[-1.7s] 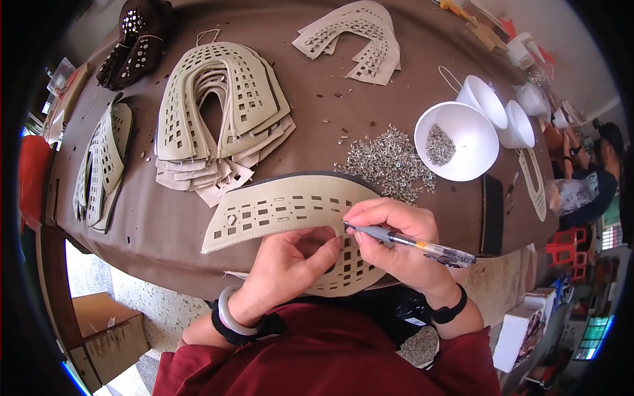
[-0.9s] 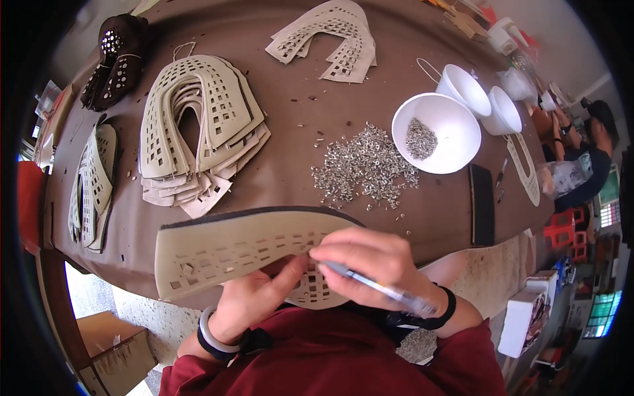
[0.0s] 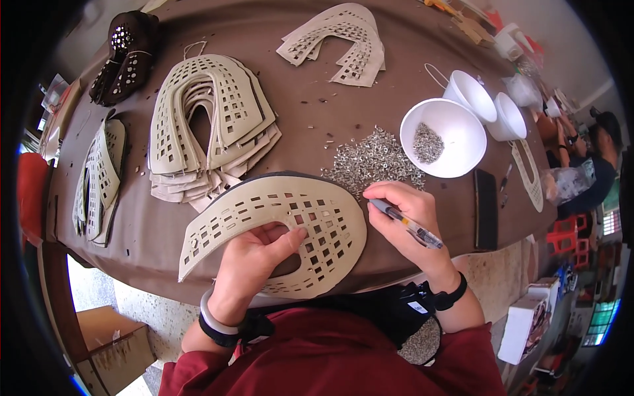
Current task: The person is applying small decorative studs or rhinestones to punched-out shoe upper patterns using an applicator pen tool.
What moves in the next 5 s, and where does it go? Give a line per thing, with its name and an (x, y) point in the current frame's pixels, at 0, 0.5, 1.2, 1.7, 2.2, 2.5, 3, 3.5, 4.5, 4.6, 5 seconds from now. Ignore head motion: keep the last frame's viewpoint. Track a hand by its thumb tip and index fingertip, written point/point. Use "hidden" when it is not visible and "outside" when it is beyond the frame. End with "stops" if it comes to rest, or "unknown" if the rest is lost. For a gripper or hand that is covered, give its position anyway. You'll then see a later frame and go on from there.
clear pen with grey grip: (406, 222) (411, 217) (403, 253) (393, 257) (389, 259) (374, 272) (374, 277) (429, 240) (438, 228) (424, 234) (396, 238)
left hand: (301, 233)/(298, 214) (304, 240)/(298, 222) (311, 237)/(308, 222) (316, 245)/(307, 229) (314, 243)/(307, 231) (313, 246)/(304, 235) (314, 253)/(305, 242) (317, 239)/(307, 220) (318, 237)/(313, 223) (321, 237)/(316, 224) (330, 242)/(323, 229)
right hand: (373, 206)/(372, 193) (373, 206)/(370, 193) (354, 252)/(348, 242) (342, 254)/(338, 242) (339, 252)/(333, 238) (331, 255)/(323, 242) (332, 256)/(339, 248) (397, 221)/(398, 210) (391, 219)/(391, 209) (375, 229)/(374, 217) (343, 231)/(338, 223)

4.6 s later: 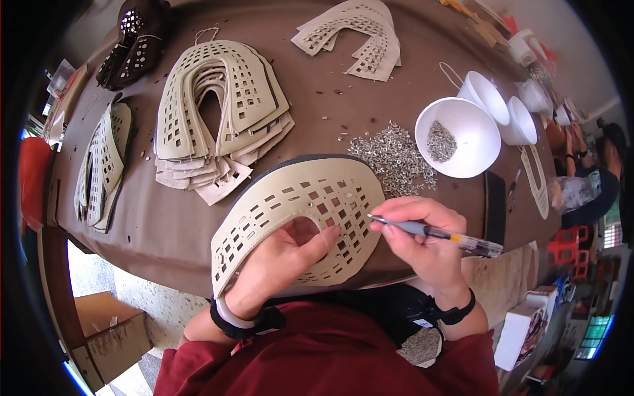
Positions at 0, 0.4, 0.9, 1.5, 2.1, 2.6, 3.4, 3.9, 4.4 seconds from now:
beige perforated shoe upper: (312, 198) (306, 201) (307, 211) (318, 206) (226, 174) (307, 189) (307, 191) (309, 184) (314, 181)
clear pen with grey grip: (438, 234) (409, 237) (403, 242) (416, 248) (393, 190) (463, 184) (431, 221) (438, 219) (429, 223)
left hand: (332, 232)/(327, 217) (340, 237)/(333, 223) (338, 239)/(334, 227) (329, 229)/(330, 218) (182, 180)/(193, 156) (290, 197)/(290, 181) (321, 215)/(313, 197) (317, 207)/(319, 199) (351, 223)/(341, 198)
right hand: (388, 226)/(388, 213) (356, 227)/(352, 218) (351, 233)/(350, 220) (364, 236)/(363, 222) (344, 202)/(338, 186) (428, 169)/(424, 157) (406, 200)/(406, 190) (407, 199)/(408, 188) (383, 221)/(378, 211)

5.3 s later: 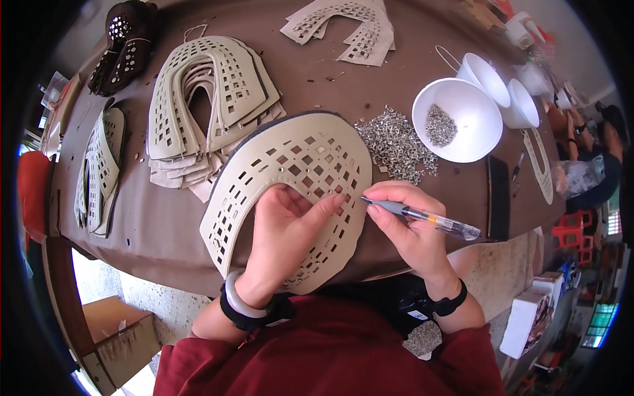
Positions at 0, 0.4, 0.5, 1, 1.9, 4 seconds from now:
beige perforated shoe upper: (299, 166) (269, 162) (244, 168) (196, 186) (267, 204) (281, 183)
clear pen with grey grip: (422, 216) (419, 229) (410, 237) (363, 283) (403, 185) (385, 235)
left hand: (339, 198)/(331, 188) (263, 186)/(274, 151) (234, 199)/(250, 150) (192, 234)/(189, 167) (289, 242)/(288, 194) (323, 217)/(321, 201)
right hand: (373, 210)/(370, 196) (368, 224)/(367, 208) (361, 235)/(359, 220) (319, 270)/(307, 260) (364, 175)/(361, 159) (337, 216)/(336, 201)

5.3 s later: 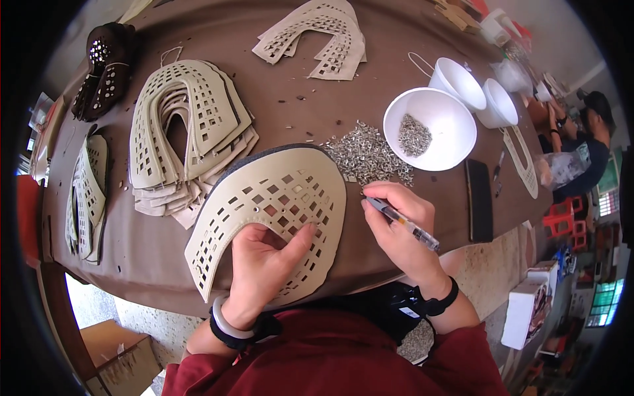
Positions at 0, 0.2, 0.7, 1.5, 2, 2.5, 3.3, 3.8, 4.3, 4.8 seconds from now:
beige perforated shoe upper: (280, 200) (278, 200) (276, 201) (282, 202) (281, 203) (286, 207) (295, 209) (302, 207) stops
clear pen with grey grip: (402, 221) (397, 225) (415, 222) (390, 218) (388, 225) (388, 220) (456, 206) (433, 215) (435, 217) (410, 215)
left hand: (312, 230)/(307, 211) (311, 230)/(307, 212) (308, 228)/(306, 211) (317, 234)/(317, 225) (317, 233)/(317, 227) (318, 243)/(318, 224) (314, 234)/(318, 219) (324, 232)/(326, 217) (325, 230)/(324, 218) (336, 238)/(331, 229)
right hand: (368, 202)/(370, 192) (368, 203)/(371, 193) (371, 201)/(373, 192) (337, 222)/(333, 212) (331, 224)/(332, 215) (330, 226)/(329, 213) (411, 197)/(414, 187) (396, 205)/(398, 194) (398, 203)/(400, 195) (352, 217)/(352, 207)

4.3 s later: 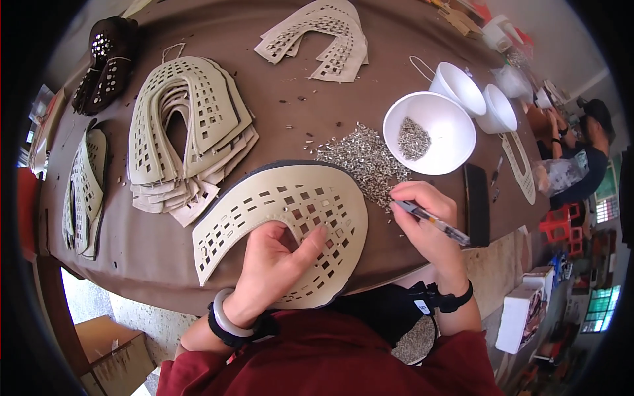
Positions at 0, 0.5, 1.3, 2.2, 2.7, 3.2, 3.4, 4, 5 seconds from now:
beige perforated shoe upper: (297, 206) (300, 209) (299, 214) (293, 209) (293, 218) (303, 217) (303, 219) (295, 212) (290, 207)
clear pen with grey grip: (432, 221) (408, 218) (401, 226) (388, 244) (388, 253) (437, 232) (451, 216) (425, 228) (410, 223)
left hand: (323, 232)/(322, 219) (334, 239)/(328, 230) (329, 242)/(327, 229) (319, 230)/(320, 217) (322, 241)/(324, 222) (312, 230)/(309, 212) (317, 226)/(309, 208) (297, 206)/(299, 199) (316, 224)/(320, 209)
right hand: (395, 206)/(398, 198) (350, 219)/(350, 209) (342, 225)/(342, 212) (337, 223)/(339, 214) (337, 232)/(335, 221) (386, 215)/(392, 201) (410, 204)/(412, 191) (390, 215)/(392, 204) (355, 228)/(355, 217)

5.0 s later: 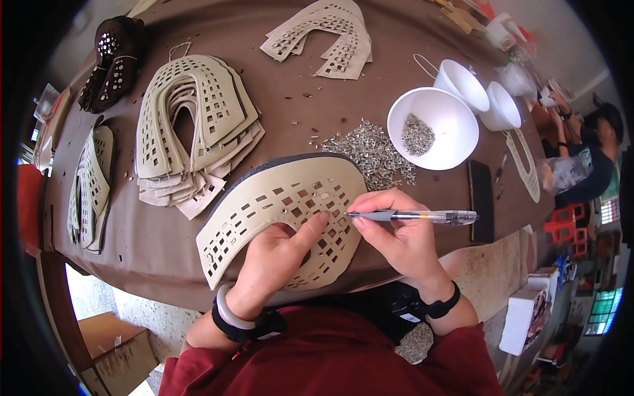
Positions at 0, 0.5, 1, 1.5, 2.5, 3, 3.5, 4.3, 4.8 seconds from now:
beige perforated shoe upper: (295, 200) (291, 210) (287, 213) (286, 222) (285, 209) (281, 210) (288, 212) (287, 217) (286, 223)
clear pen with grey grip: (414, 216) (396, 244) (389, 254) (398, 240) (406, 205) (387, 222) (408, 223) (391, 238) (392, 207)
left hand: (321, 217)/(324, 203) (321, 222)/(323, 206) (321, 227)/(318, 211) (322, 226)/(324, 210) (318, 215)/(312, 201) (317, 217)/(312, 203) (323, 220)/(319, 209) (327, 228)/(325, 208) (330, 231)/(327, 210)
right hand: (359, 221)/(359, 210) (347, 224)/(350, 214) (342, 226)/(344, 218) (343, 226)/(348, 215) (372, 194)/(374, 185) (374, 194)/(373, 186) (352, 218)/(351, 209) (341, 218)/(335, 207) (331, 214)/(336, 204)

